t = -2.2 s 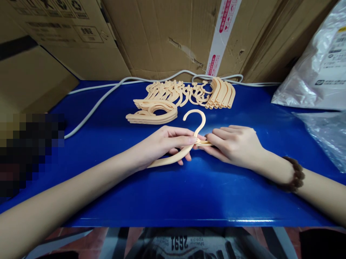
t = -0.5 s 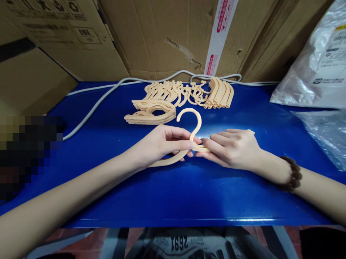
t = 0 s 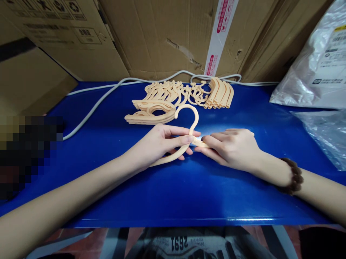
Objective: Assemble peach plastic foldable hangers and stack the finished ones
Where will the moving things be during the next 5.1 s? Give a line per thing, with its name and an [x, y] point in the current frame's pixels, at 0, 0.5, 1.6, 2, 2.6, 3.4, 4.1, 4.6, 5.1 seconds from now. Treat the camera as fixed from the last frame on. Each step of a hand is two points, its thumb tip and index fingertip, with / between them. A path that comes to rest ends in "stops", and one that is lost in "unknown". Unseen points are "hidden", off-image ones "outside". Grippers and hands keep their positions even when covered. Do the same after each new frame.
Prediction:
peach plastic foldable hanger: [194, 140] [193, 140] [196, 143] [196, 143] [196, 144] [196, 142] [201, 141] [208, 139] [212, 136]
left hand: [196, 138]/[201, 134] [197, 139]/[202, 139] [194, 150]/[184, 154] [191, 151]/[182, 155] [192, 151]/[182, 153] [192, 151]/[185, 151] [194, 152]/[187, 150] [196, 159]/[196, 149] [198, 160]/[197, 153]
right hand: [199, 148]/[211, 146] [198, 148]/[213, 147] [199, 150]/[211, 146] [198, 150]/[210, 144] [199, 149]/[207, 139] [197, 146]/[210, 131] [209, 132]/[199, 128] [206, 131]/[205, 128] [214, 130]/[208, 128]

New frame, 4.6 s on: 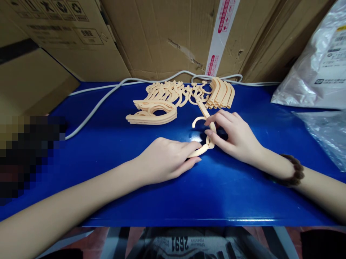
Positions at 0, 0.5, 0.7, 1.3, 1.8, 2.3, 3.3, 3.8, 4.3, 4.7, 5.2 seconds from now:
peach plastic foldable hanger: [210, 140] [213, 136] [211, 135] [210, 134] [209, 134] [208, 136] [203, 134] [202, 132] [215, 124] stops
left hand: [198, 159]/[197, 149] [199, 160]/[198, 153] [198, 158]/[198, 154] [197, 156]/[195, 155] [197, 156]/[197, 154] [197, 154]/[197, 150] [194, 142]/[193, 139] [195, 146]/[196, 142] [176, 116]/[172, 83] [175, 117]/[172, 93] [178, 122]/[175, 101]
right hand: [207, 131]/[206, 128] [215, 130]/[209, 128] [217, 128]/[210, 128] [214, 128]/[209, 130] [214, 128]/[211, 131] [212, 129]/[210, 129] [200, 156]/[203, 150] [202, 152]/[205, 150] [204, 149]/[201, 146] [205, 149]/[202, 145] [205, 146]/[203, 144]

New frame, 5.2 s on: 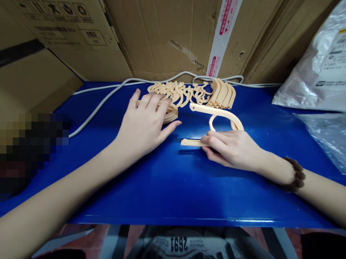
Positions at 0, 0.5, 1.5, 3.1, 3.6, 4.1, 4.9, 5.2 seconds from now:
peach plastic foldable hanger: [215, 124] [219, 120] [218, 120] [219, 119] [223, 115] [225, 113] [221, 113] [220, 113]
small curved peach hanger clip: hidden hidden hidden [189, 149] [189, 142] [189, 137] [192, 135] [193, 136]
small curved peach hanger clip: hidden hidden hidden [173, 166] [183, 147] [192, 131] stops
left hand: [179, 122]/[177, 101] [182, 86]/[172, 78] [182, 89]/[174, 87] [192, 144]/[190, 144] [195, 136]/[196, 133] [191, 139]/[189, 135] [192, 137]/[190, 134] [192, 138]/[193, 134]
right hand: [206, 146]/[203, 145] [208, 141]/[206, 138] [209, 142]/[206, 140] [209, 138]/[206, 135] [212, 132]/[210, 127] [212, 133]/[209, 128] [207, 132]/[208, 129] [207, 133]/[207, 129]

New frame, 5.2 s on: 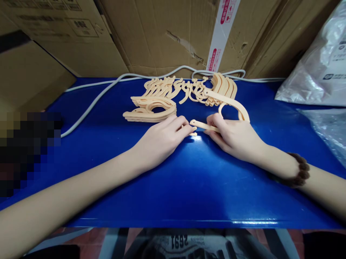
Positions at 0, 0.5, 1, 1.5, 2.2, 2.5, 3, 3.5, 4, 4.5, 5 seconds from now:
peach plastic foldable hanger: [222, 109] [222, 109] [221, 110] [221, 110] [219, 113] [219, 113] [218, 113] [218, 113] [216, 117] stops
small curved peach hanger clip: [192, 134] [199, 132] [189, 148] [187, 139] [190, 145] [181, 137] [180, 139] [188, 133] [188, 139] stops
small curved peach hanger clip: [193, 129] [189, 128] [185, 127] stops
left hand: [191, 136]/[193, 132] [194, 137]/[193, 133] [198, 149]/[181, 146] [198, 142]/[186, 136] [202, 152]/[178, 147] [194, 137]/[177, 141] [184, 136]/[179, 139] [192, 132]/[183, 136] [194, 145]/[187, 137] [193, 144]/[188, 135] [191, 144]/[185, 135]
right hand: [208, 130]/[208, 127] [208, 130]/[208, 126] [208, 131]/[208, 127] [206, 133]/[208, 129] [207, 140]/[213, 138] [206, 139]/[213, 138] [206, 141]/[212, 139] [206, 140]/[212, 138] [205, 142]/[211, 141] stops

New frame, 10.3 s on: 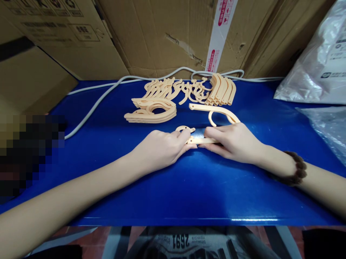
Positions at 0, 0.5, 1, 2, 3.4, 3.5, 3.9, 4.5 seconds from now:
left hand: [192, 145]/[184, 136] [193, 145]/[184, 135] [194, 143]/[184, 135] [195, 143]/[185, 138] [195, 145]/[183, 144] stops

